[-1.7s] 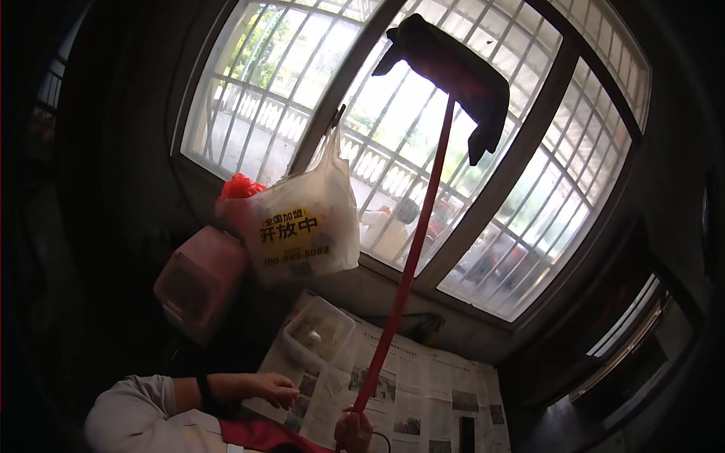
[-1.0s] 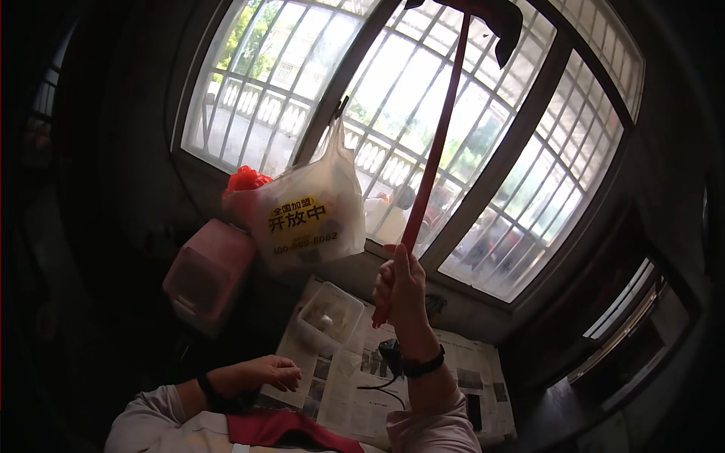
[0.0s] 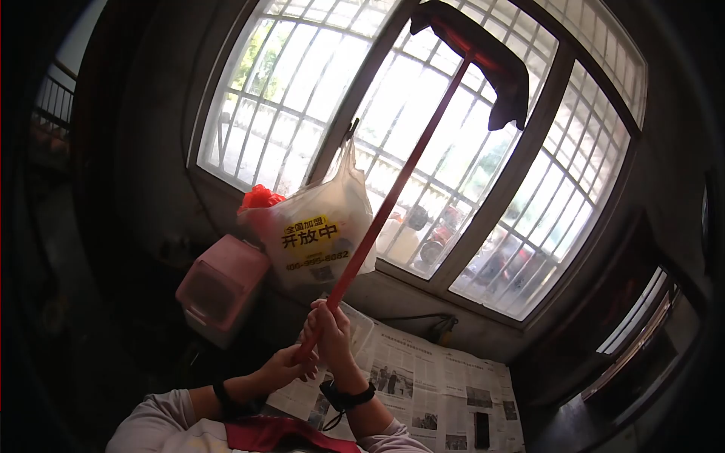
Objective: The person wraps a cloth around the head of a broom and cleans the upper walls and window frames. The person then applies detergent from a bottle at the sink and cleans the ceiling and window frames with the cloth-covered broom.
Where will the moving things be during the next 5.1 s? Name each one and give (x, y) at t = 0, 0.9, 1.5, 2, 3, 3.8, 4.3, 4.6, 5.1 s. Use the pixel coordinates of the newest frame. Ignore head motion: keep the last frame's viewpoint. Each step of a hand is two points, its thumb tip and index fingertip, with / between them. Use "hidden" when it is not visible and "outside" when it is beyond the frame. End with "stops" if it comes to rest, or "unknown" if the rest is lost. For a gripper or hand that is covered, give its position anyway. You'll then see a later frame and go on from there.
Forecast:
red long-handled broom: (395, 190) (402, 242) (412, 194) (444, 86) (370, 226) (333, 224) (358, 190) (340, 250) (318, 262)
dark gray cleaning cloth: (485, 51) (454, 93) (464, 43) outside (488, 129) (429, 124) (473, 103) (462, 151) (404, 152)
left hand: (313, 361)/(316, 359) (337, 442)/(335, 446) (353, 358)/(357, 381) (408, 186)/(392, 219) (235, 389)/(229, 388) (246, 393)/(241, 400) (259, 348)/(252, 356) (222, 406)/(217, 409) (233, 427)/(229, 431)
right hand: (324, 304)/(315, 301) (365, 350)/(355, 352) (391, 252)/(377, 259) (438, 98)/(421, 106) (336, 250)/(329, 256) (303, 252)/(303, 259) (339, 199)/(338, 206) (291, 291)/(290, 293) (278, 306)/(279, 310)

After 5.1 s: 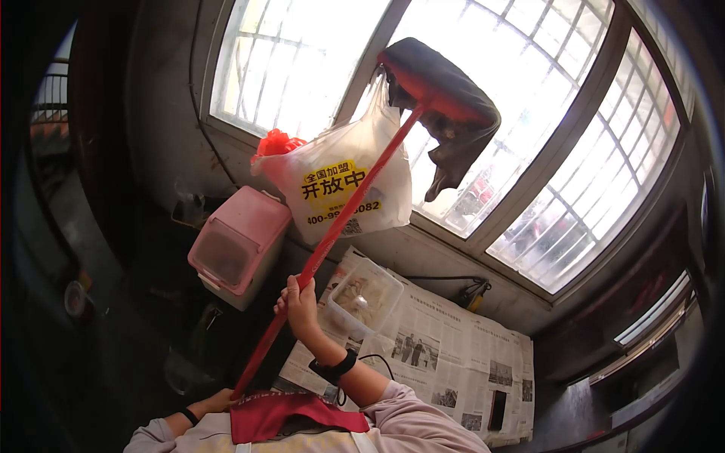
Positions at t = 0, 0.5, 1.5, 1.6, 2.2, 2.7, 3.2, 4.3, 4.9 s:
red long-handled broom: (343, 217) (373, 144) (346, 199) (347, 197) (403, 109) (393, 151) (361, 231) (337, 245) (283, 252)
dark gray cleaning cloth: (450, 91) (511, 35) (463, 75) (457, 66) (526, 17) (560, 98) (498, 170) (483, 168) (413, 167)
left hand: (244, 399)/(241, 403) (279, 336)/(271, 346) (248, 395)/(243, 402) (252, 394)/(246, 402) (313, 304)/(299, 316) (277, 327)/(263, 332) (223, 386)/(214, 390) (213, 389)/(205, 392) (176, 419)/(169, 422)
right hand: (291, 275)/(293, 278) (349, 155)/(349, 162) (294, 259)/(299, 263) (297, 255)/(301, 260) (387, 111)/(386, 121) (375, 157)/(373, 166) (307, 274)/(305, 278) (290, 279)/(290, 283) (227, 306)/(225, 311)

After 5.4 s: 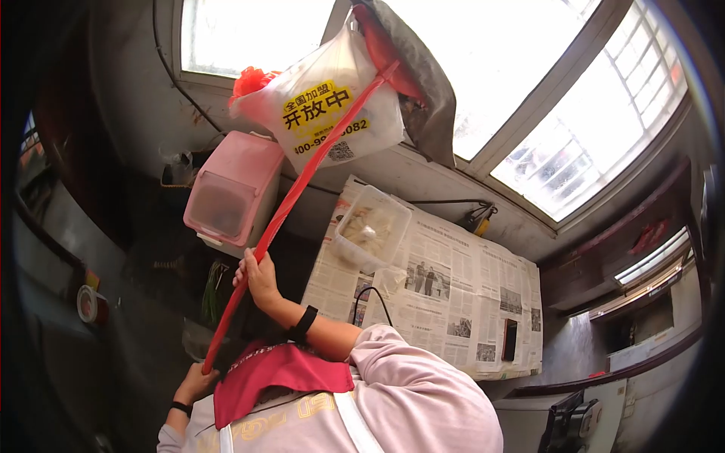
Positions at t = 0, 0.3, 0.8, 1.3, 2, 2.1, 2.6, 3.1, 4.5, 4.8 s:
red long-handled broom: (297, 188) (308, 174) (300, 185) (340, 161) (338, 168) (323, 187) (281, 200) (309, 179) (342, 170) (363, 162)
dark gray cleaning cloth: (425, 77) (434, 76) (422, 83) (460, 72) (464, 79) (445, 86) (395, 100) (418, 82) (442, 68) (494, 39)
left hand: (218, 373)/(210, 377) (220, 353)/(212, 357) (200, 366)/(194, 370) (212, 336)/(204, 340) (211, 343)/(203, 344) (209, 360)/(202, 362) (210, 411)/(209, 415) (231, 376)/(226, 384) (249, 355)/(238, 360) (260, 323)/(248, 330)
right hand: (247, 249)/(248, 252) (256, 227)/(256, 231) (278, 195)/(277, 200) (318, 167)/(316, 173) (316, 172)/(317, 178) (301, 191)/(303, 197) (254, 222)/(260, 229) (288, 184)/(291, 190) (328, 164)/(331, 169) (378, 121)/(375, 129)

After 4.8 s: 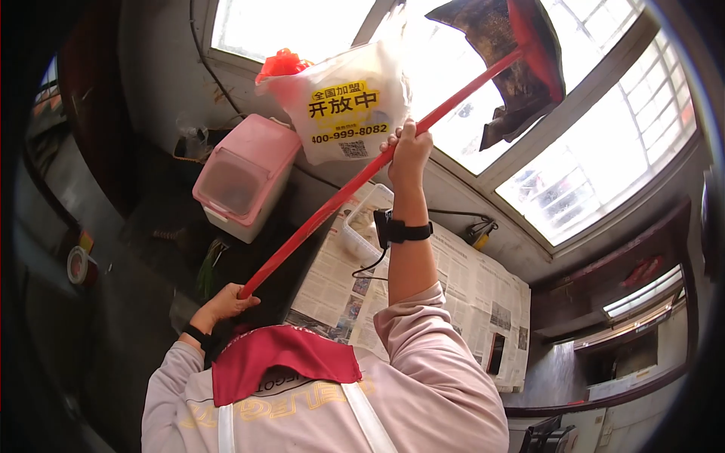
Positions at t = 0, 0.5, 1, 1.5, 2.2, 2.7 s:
red long-handled broom: (385, 157) (353, 181) (335, 202) (415, 186) (379, 129) (286, 78)
dark gray cleaning cloth: (519, 62) (474, 106) (448, 135) (511, 160) (505, 60) (494, 26)
left hand: (258, 302)/(245, 308) (216, 343)/(206, 344) (197, 360)/(190, 363) (237, 301)/(227, 302) (243, 330)/(234, 334) (235, 278)/(226, 291)
right hand: (405, 122)/(401, 128) (330, 185)/(330, 192) (309, 213)/(308, 218) (401, 183)/(395, 191) (341, 159)/(347, 161) (284, 182)/(308, 159)

